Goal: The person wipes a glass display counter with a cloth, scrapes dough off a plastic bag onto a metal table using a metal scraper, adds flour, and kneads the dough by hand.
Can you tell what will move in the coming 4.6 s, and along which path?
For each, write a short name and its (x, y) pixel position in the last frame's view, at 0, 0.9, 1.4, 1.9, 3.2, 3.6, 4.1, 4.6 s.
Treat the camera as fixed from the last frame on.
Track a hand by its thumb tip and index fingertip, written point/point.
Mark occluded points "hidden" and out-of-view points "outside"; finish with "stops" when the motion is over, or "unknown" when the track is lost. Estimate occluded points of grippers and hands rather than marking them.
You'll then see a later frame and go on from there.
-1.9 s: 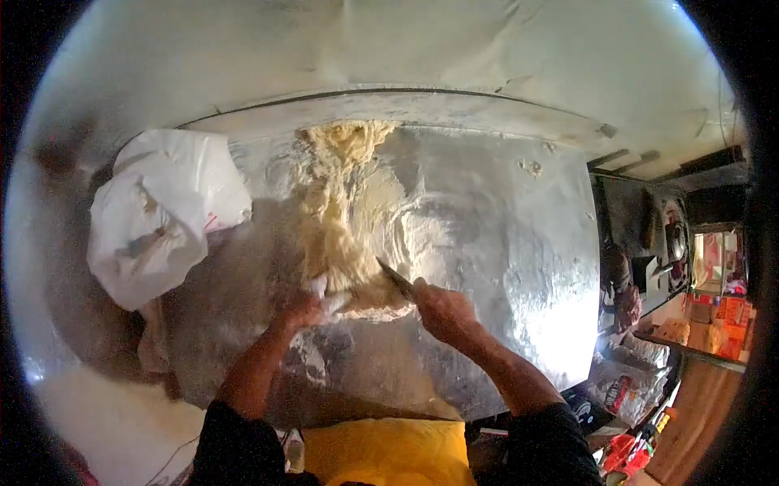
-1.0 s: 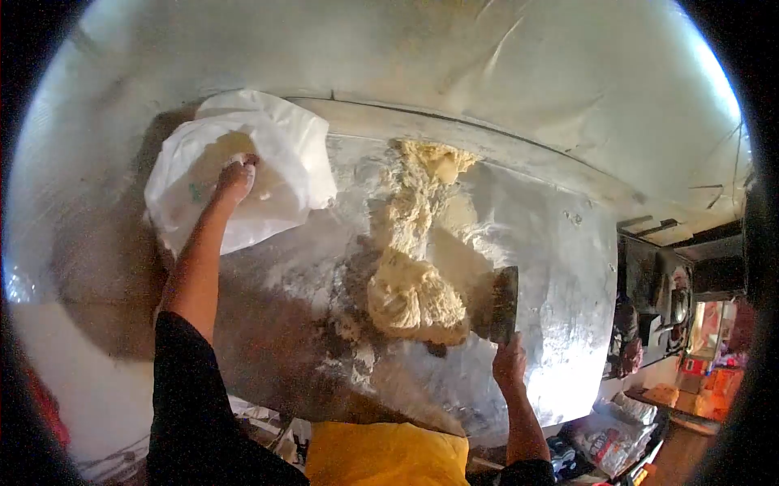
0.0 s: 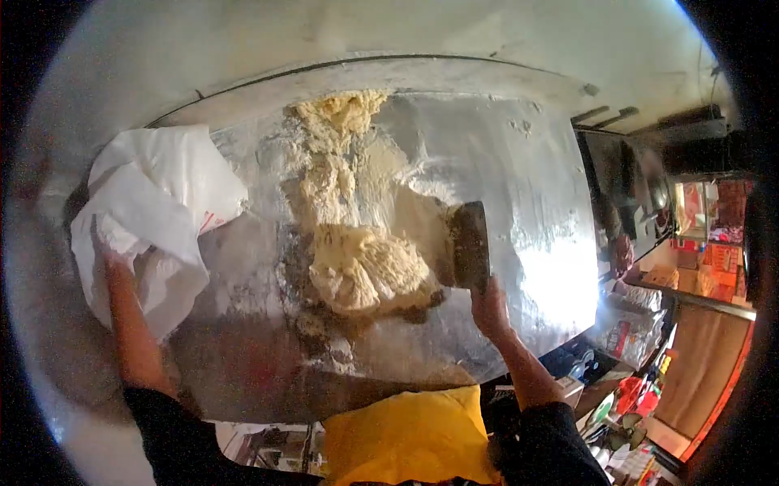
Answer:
metal cleaver scraper: (471, 247) (517, 289) (583, 229) (503, 142) (438, 170) (450, 160) (512, 142) (388, 141)
left hand: (114, 216)/(110, 213) (323, 257)/(311, 237) (267, 262)/(247, 254) (281, 247)/(251, 246) (290, 225)/(267, 211) (288, 233)/(271, 217) (290, 227)/(269, 213) (283, 230)/(265, 216)
right hand: (476, 289)/(482, 280) (517, 324)/(519, 319) (571, 245)/(570, 243) (509, 169)/(508, 161) (450, 206)/(449, 199) (475, 195)/(471, 193) (510, 178)/(511, 185) (422, 167)/(422, 163)

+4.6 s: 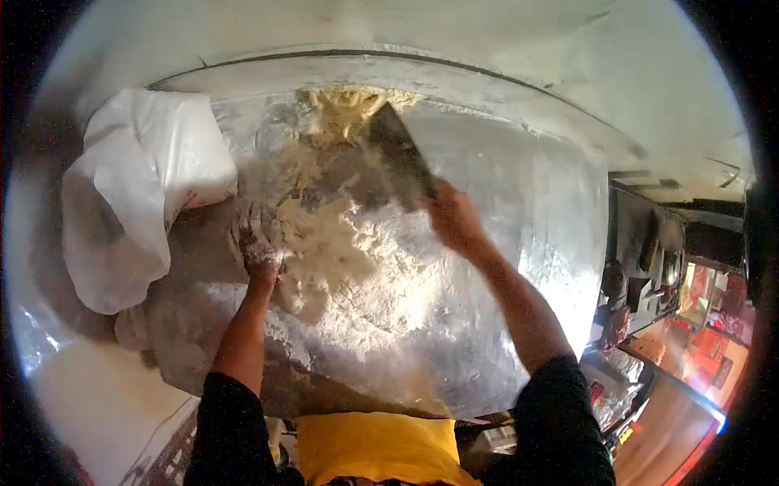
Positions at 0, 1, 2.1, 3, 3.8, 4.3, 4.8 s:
metal cleaver scraper: (400, 156) (365, 89) (396, 102) (485, 174) (300, 235) (405, 344) (438, 370)
mass of pale dough: (335, 255) (335, 255) (335, 255) (335, 255) (336, 285) stops
left hand: (267, 225)/(251, 205) (275, 224)/(255, 200) (278, 221)/(256, 199) (285, 220)/(258, 198) (278, 252)/(262, 236) (353, 364)/(346, 346) (276, 343)/(273, 320)
right hand: (432, 196)/(433, 190) (407, 113)/(404, 100) (437, 127)/(441, 117) (466, 203)/(469, 201) (356, 262)/(355, 250) (426, 384)/(433, 384) (448, 410)/(447, 405)

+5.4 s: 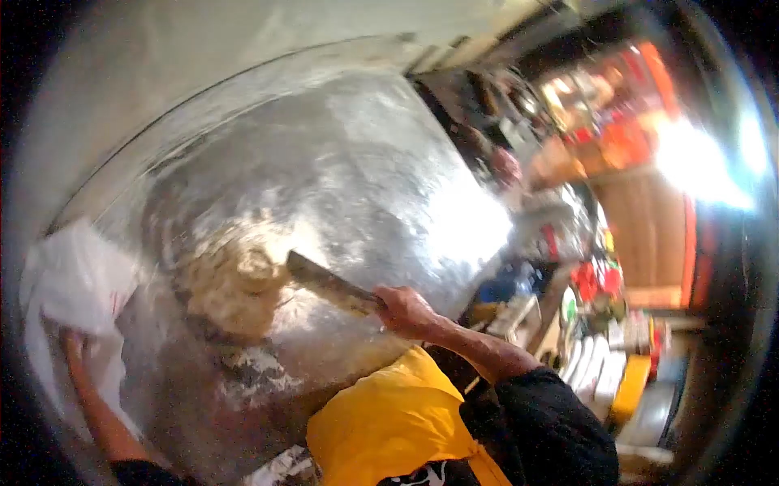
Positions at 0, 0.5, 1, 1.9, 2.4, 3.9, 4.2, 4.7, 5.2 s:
metal cleaver scraper: (329, 283) (326, 283) (321, 283) (344, 283) (343, 315) (355, 94) (226, 166) (214, 155) (186, 146)
left hand: (74, 318)/(72, 309) (67, 307)/(66, 298) (143, 318)/(141, 303) (269, 275)/(264, 256) (276, 302)/(274, 281) (202, 340)/(190, 334) (190, 319)/(174, 313) (190, 311)/(168, 300) (194, 311)/(166, 295)
right hand: (375, 305)/(377, 302) (366, 310)/(371, 308) (356, 307)/(359, 309) (398, 302)/(402, 299) (394, 328)/(393, 332) (358, 112)/(360, 117) (249, 176)/(254, 177) (249, 153)/(245, 148) (216, 129)/(224, 127)

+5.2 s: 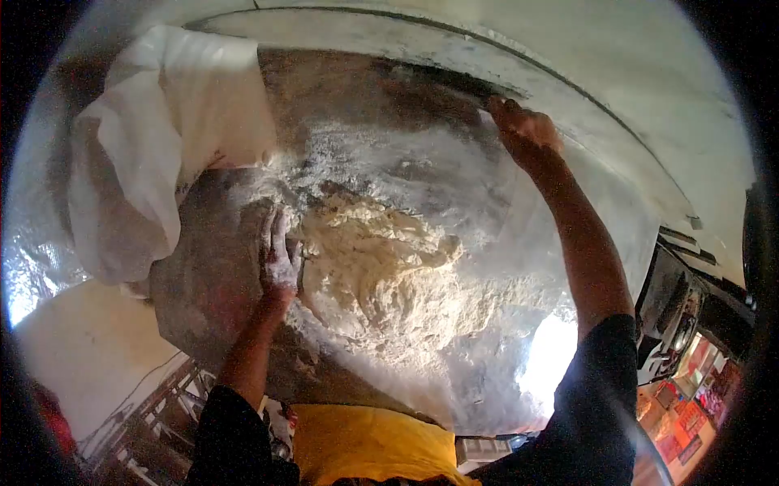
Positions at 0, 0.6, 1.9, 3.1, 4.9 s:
metal cleaver scraper: (450, 85) (527, 118) (528, 307) (483, 370) (416, 398)
left hand: (296, 245)/(282, 212) (292, 245)/(283, 213) (346, 286)/(337, 256) (407, 378)/(424, 344) (343, 387)/(355, 357)
right hand: (502, 110)/(510, 115) (567, 156)/(565, 148) (518, 347)/(523, 338) (466, 395)/(468, 390) (399, 431)/(406, 422)

